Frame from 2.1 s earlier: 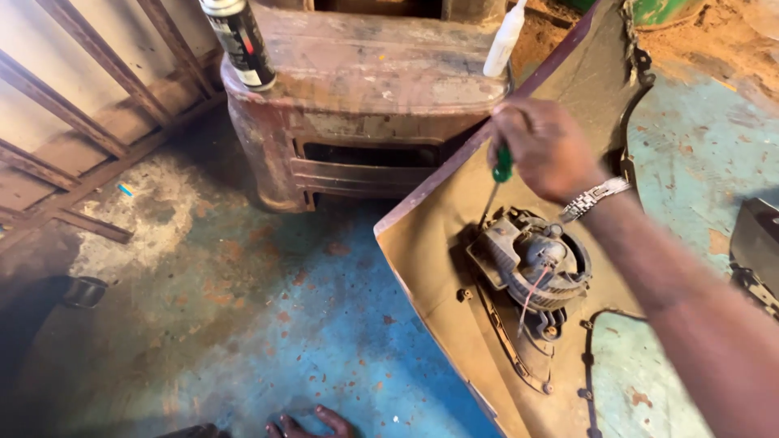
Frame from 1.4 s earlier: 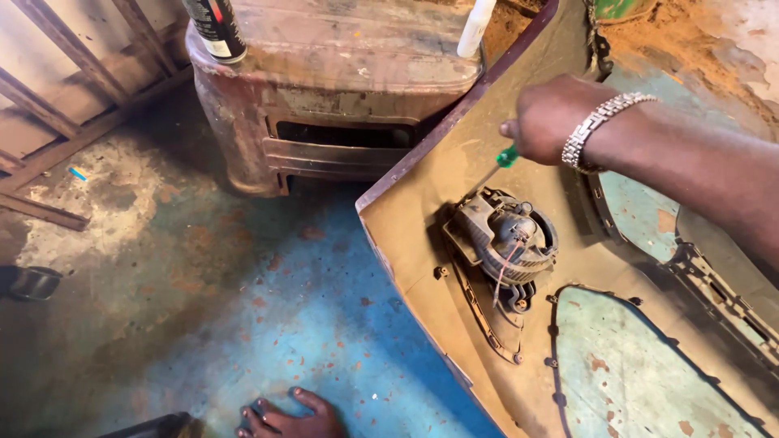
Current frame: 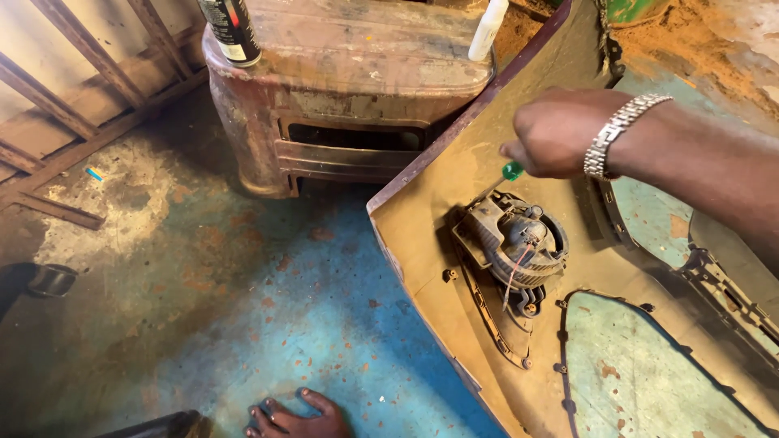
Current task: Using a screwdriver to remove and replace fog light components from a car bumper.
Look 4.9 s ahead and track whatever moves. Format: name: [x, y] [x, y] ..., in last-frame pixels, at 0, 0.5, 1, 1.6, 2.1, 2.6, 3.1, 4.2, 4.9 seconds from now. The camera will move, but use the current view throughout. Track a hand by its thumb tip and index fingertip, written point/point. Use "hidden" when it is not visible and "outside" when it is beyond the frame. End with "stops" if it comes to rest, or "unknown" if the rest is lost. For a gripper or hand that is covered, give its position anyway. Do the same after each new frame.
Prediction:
green-handled screwdriver: [511, 172] [517, 170] [521, 171] [511, 175] [544, 156] [604, 131] [609, 180] outside hidden
right hand: [503, 159]/[546, 167] [527, 163]/[547, 161] [532, 177]/[549, 156] [533, 160]/[511, 148] [481, 202]/[484, 195] [507, 183]/[509, 181] [505, 182]/[509, 179] outside outside

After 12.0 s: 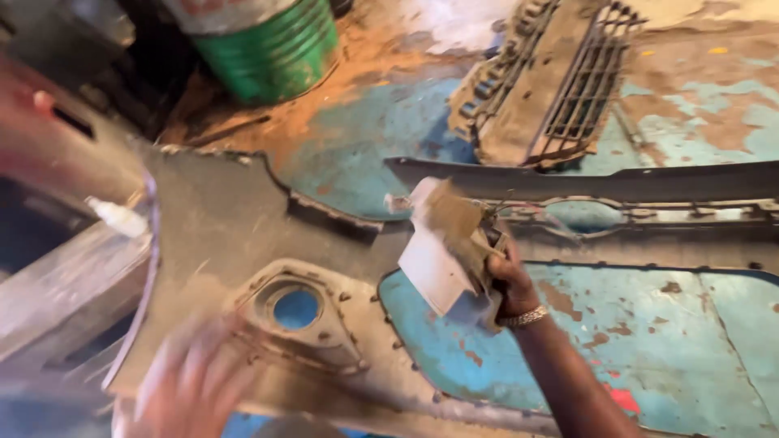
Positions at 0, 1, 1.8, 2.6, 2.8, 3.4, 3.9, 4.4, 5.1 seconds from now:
round fog light assembly: [450, 252] [496, 245] [497, 266] [491, 282] [499, 299] [455, 299] [402, 277] [430, 281] [450, 308]
left hand: [193, 324]/[226, 279] [432, 232]/[407, 235] [450, 261]/[447, 220] [536, 308]/[522, 238] [522, 286]/[499, 245] [459, 256]/[421, 235] [386, 221]/[396, 227] [410, 236]/[410, 239] [389, 242]/[361, 218]
right hand: [498, 264]/[473, 220] [592, 227]/[527, 209] [546, 241]/[565, 215] [541, 258]/[543, 241] [527, 265]/[531, 250] [487, 251]/[483, 230] [455, 266]/[452, 237] [484, 272]/[469, 248] [596, 287]/[575, 284]

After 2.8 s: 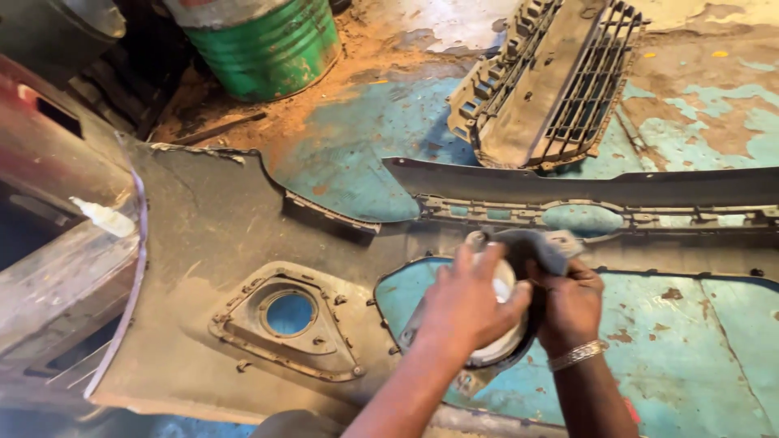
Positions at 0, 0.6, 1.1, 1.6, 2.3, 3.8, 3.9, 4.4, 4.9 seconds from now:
green-handled screwdriver: hidden hidden hidden hidden hidden outside outside outside [449, 369]
round fog light assembly: [502, 298] [458, 295] [408, 270] [436, 274] [451, 302] outside outside outside outside
left hand: [531, 294]/[508, 247] [464, 256]/[424, 231] [388, 217]/[399, 223] [414, 234]/[413, 237] [391, 243]/[362, 215] outside outside outside [297, 414]/[289, 413]
right hand: [535, 268]/[540, 252] [495, 253]/[491, 230] [460, 269]/[457, 236] [489, 274]/[473, 246] [603, 290]/[581, 285] outside outside outside [455, 372]/[460, 356]

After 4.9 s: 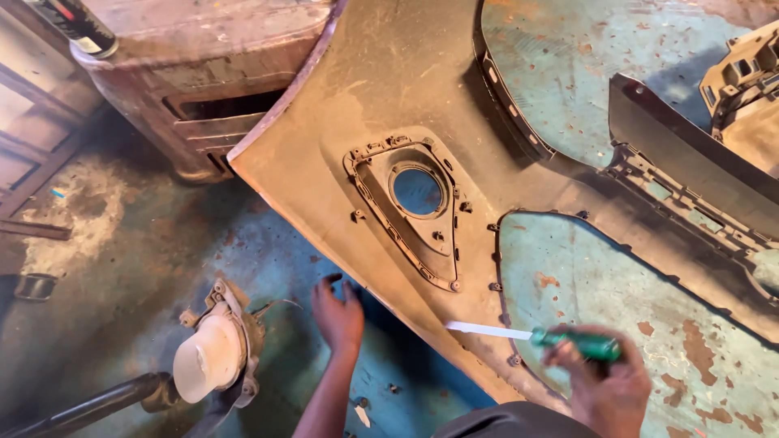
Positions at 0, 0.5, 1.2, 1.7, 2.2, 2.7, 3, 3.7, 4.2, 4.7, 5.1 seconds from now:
green-handled screwdriver: [537, 337] [515, 290] [494, 264] [534, 214] [510, 258] [493, 261] [476, 249] [451, 245] [478, 266] [476, 259] [458, 261]
left hand: [344, 284]/[336, 278] [366, 281]/[340, 264] [363, 294]/[342, 282] [368, 297]/[342, 286] [368, 301]/[342, 291] [364, 295]/[343, 285] [363, 292]/[342, 282] [365, 286]/[342, 272] stops
right hand: [557, 350]/[569, 337] [525, 298]/[545, 283] [498, 264]/[521, 243] [534, 212]/[572, 192] [512, 255]/[545, 225] [493, 260]/[520, 233] [488, 233]/[490, 224] [441, 240]/[453, 227] [491, 278]/[482, 246] [473, 266]/[475, 256] [482, 275]/[460, 259]

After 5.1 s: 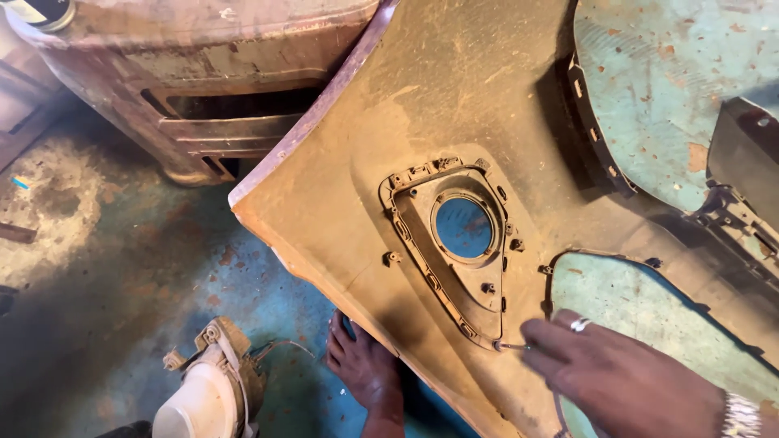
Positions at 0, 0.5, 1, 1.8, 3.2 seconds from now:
green-handled screwdriver: [526, 348] [544, 345] [546, 345] [541, 358] [539, 342]
right hand: [571, 386]/[539, 360] [567, 383]/[541, 345] [564, 368]/[584, 348] [567, 408]/[549, 374] [556, 393]/[545, 342]

